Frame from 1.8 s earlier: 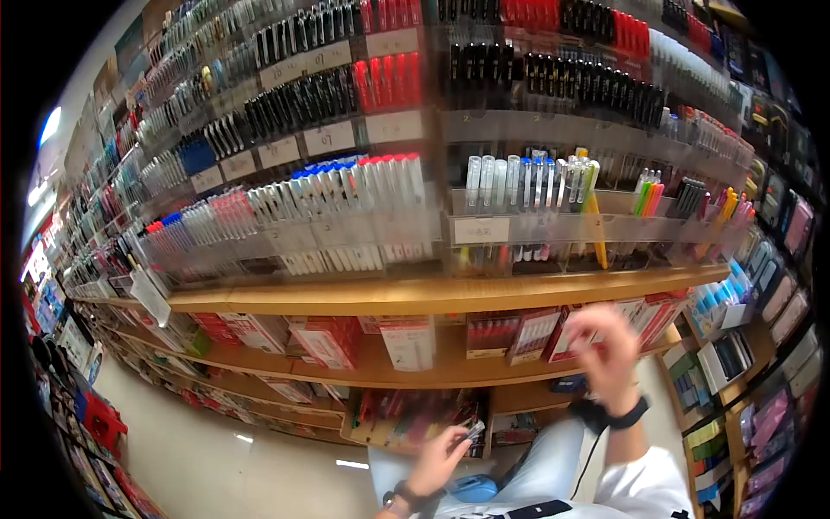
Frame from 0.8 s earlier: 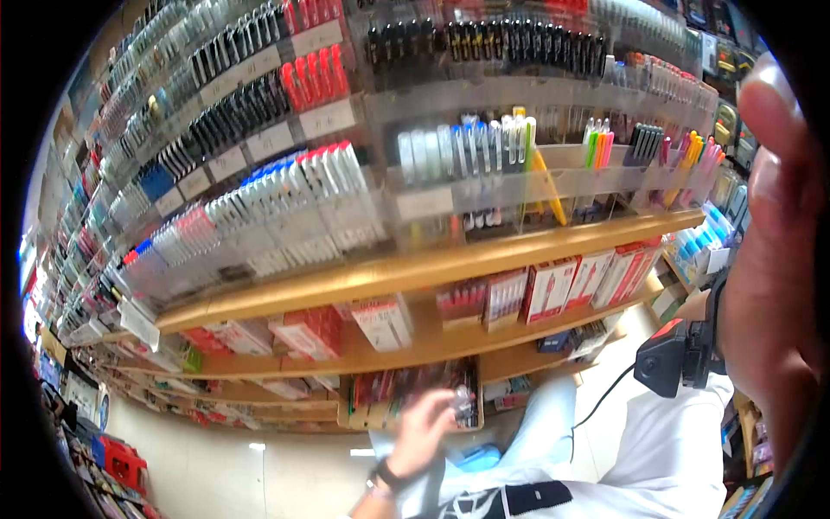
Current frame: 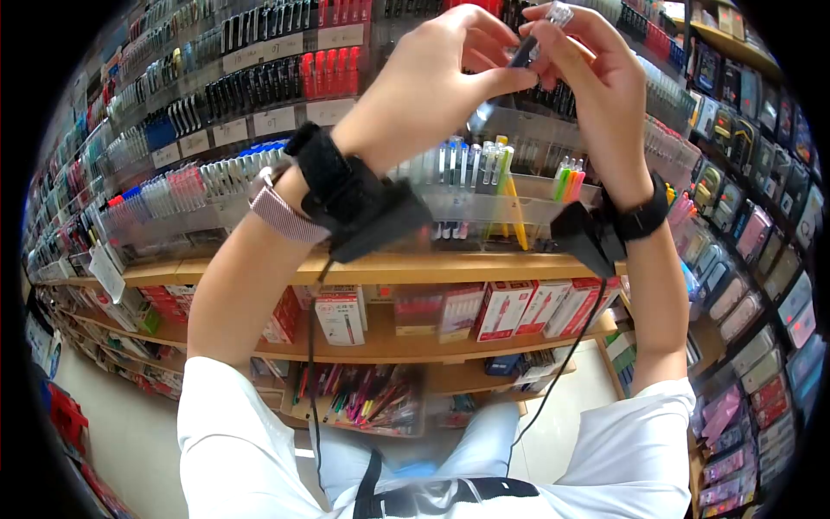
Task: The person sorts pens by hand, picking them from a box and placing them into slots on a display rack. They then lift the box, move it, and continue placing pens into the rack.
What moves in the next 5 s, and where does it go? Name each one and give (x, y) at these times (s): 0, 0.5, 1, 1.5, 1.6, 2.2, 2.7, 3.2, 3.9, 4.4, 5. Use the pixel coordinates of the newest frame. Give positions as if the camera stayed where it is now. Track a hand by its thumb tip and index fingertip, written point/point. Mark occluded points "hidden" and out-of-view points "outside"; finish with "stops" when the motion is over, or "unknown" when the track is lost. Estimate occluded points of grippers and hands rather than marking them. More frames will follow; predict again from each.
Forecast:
dark pen with clear cap: (523, 56) (499, 95) (506, 92) (510, 89) (500, 103) (496, 158) (482, 168) (479, 165) (473, 158) (472, 164) (487, 166)
left hand: (530, 78)/(519, 51) (458, 137)/(450, 135) (457, 137)/(451, 135) (456, 134)/(450, 131) (456, 135)/(451, 131) (457, 136)/(450, 132) (458, 136)/(449, 134) (462, 143)/(457, 136) (462, 147)/(458, 135) (458, 152)/(461, 135) (456, 160)/(461, 134)
right hand: (543, 34)/(553, 3) (511, 60)/(527, 36) (521, 48)/(541, 35) (522, 56)/(542, 43) (494, 77)/(508, 63) (491, 120)/(504, 125) (495, 128)/(501, 132) (538, 150)/(556, 161) (537, 136)/(529, 133) (511, 148)/(507, 143) (517, 136)/(518, 133)

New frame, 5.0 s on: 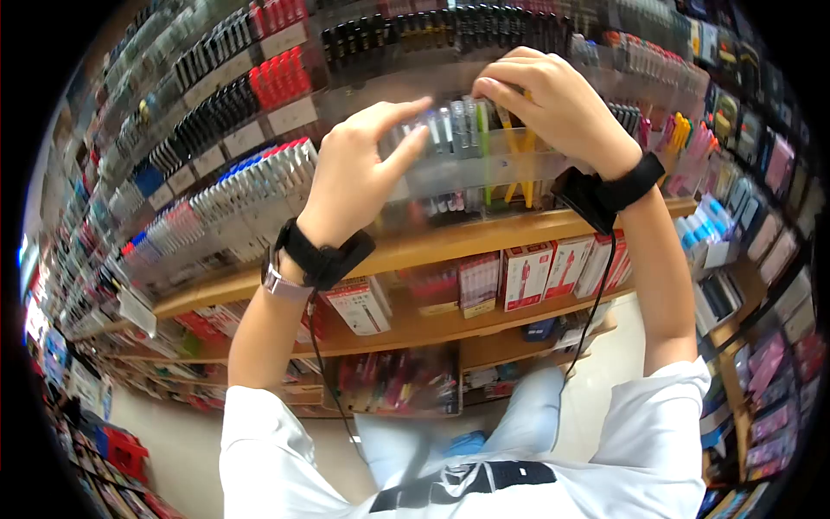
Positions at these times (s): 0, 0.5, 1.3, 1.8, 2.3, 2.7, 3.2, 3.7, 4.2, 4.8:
dark pen with clear cap: (472, 127) (471, 125) (473, 122) (488, 122) (488, 122) (488, 122) (488, 122) hidden hidden hidden
left hand: (420, 131)/(424, 102) (410, 137)/(423, 97) (401, 130)/(401, 110) (406, 409)/(407, 401) (411, 416)/(405, 407) (402, 421)/(394, 404) (411, 415)/(394, 408) (406, 413)/(392, 408) (410, 413)/(396, 408) (410, 411)/(401, 402)
right hand: (483, 89)/(488, 85) (463, 106)/(460, 94) (474, 121)/(462, 107) (467, 403)/(459, 393) (437, 415)/(418, 392) (446, 419)/(445, 395) (442, 418)/(454, 402) (444, 414)/(447, 400) (450, 377)/(447, 369) (444, 373)/(441, 359)

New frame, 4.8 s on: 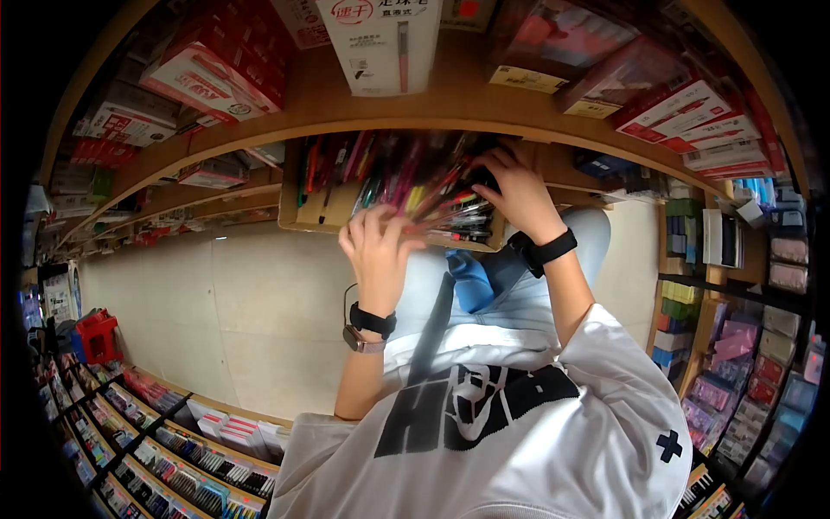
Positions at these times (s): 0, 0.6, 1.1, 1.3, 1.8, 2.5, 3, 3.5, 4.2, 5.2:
left hand: (420, 237)/(408, 221) (418, 239)/(410, 227) (422, 240)/(409, 224) (426, 243)/(404, 212) (396, 197)/(392, 192) (641, 7)/outside unknown
right hand: (477, 184)/(476, 161) (454, 194)/(443, 185) (418, 178)/(407, 175) (426, 191)/(403, 180) (474, 214)/(410, 184) unknown

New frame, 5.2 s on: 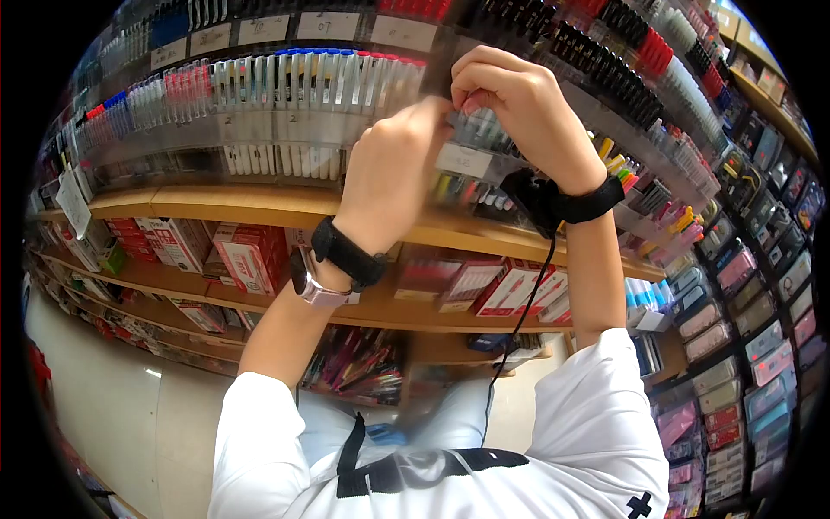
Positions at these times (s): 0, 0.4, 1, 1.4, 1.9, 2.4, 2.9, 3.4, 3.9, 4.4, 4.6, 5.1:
left hand: (439, 129)/(445, 108) (439, 126)/(439, 108) (434, 126)/(431, 101) (440, 128)/(443, 102) (425, 127)/(439, 95) (339, 370)/(339, 368) (345, 374)/(343, 373) (339, 377)/(336, 373) (344, 375)/(342, 370) (347, 372)/(343, 370) (349, 368)/(345, 367) (330, 354)/(327, 353)
right hand: (473, 97)/(468, 91) (477, 98)/(467, 92) (469, 93)/(451, 73) (484, 85)/(482, 65) (468, 115)/(477, 82) (426, 367)/(420, 361) (398, 388)/(399, 381) (398, 383)/(393, 373) (373, 352)/(360, 345) (362, 358)/(353, 352) (356, 347)/(353, 342) (363, 332)/(364, 333)

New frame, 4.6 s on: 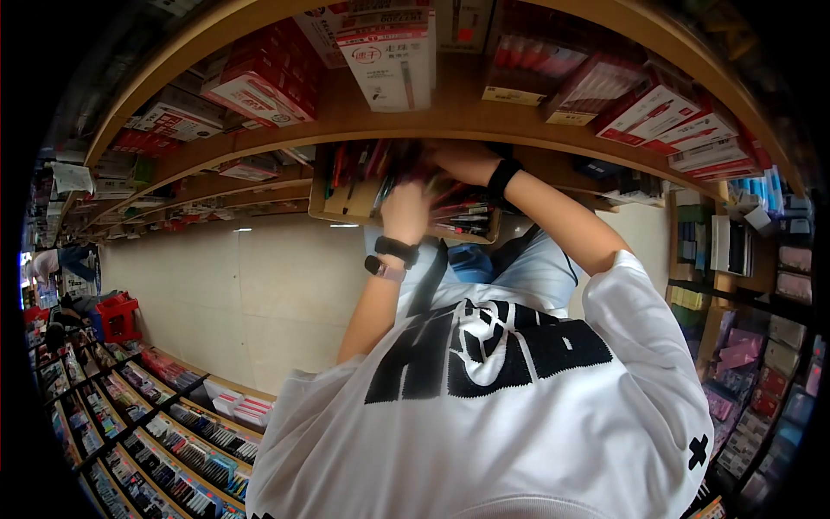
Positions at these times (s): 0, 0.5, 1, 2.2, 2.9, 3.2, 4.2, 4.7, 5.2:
black pen with frosted cap and yellow end: hidden (424, 169) (416, 184) hidden hidden hidden hidden hidden hidden
cardboard box of assorted pens: (405, 189) (405, 189) (405, 189) (405, 189) (405, 189) (405, 189) (387, 189) (399, 190) (404, 191)
left hand: (427, 191)/(422, 190) (399, 177)/(396, 176) (379, 191)/(378, 180) unknown
right hand: (435, 165)/(431, 158) (442, 146)/(443, 147) (445, 178)/(442, 171) unknown

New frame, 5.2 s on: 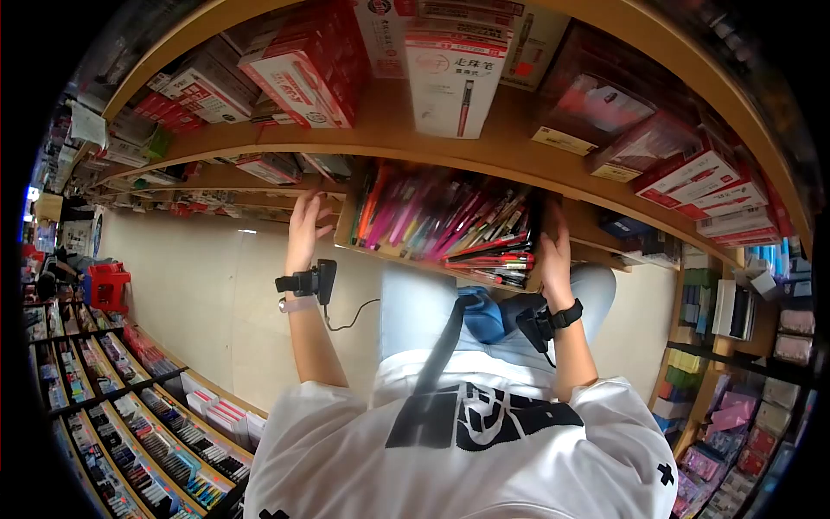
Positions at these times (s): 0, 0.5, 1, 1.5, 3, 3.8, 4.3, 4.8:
cardboard box of assorted pens: (441, 223) (450, 225) (468, 245) (473, 266) (509, 262) (524, 262) (523, 262) (533, 258)
left hand: (314, 193)/(317, 186) (349, 219)/(348, 198) (368, 266)/(363, 235) (376, 295)/(367, 266) (432, 284)/(417, 245) (452, 277)/(438, 248) (453, 270)/(440, 238) (501, 294)/(494, 263)
right hand: (543, 233)/(553, 199) (545, 238)/(556, 203) (561, 264)/(572, 229) (559, 281)/(570, 252) (582, 292)/(604, 263) (597, 287)/(600, 275) (603, 288)/(610, 274) (535, 277)/(538, 248)

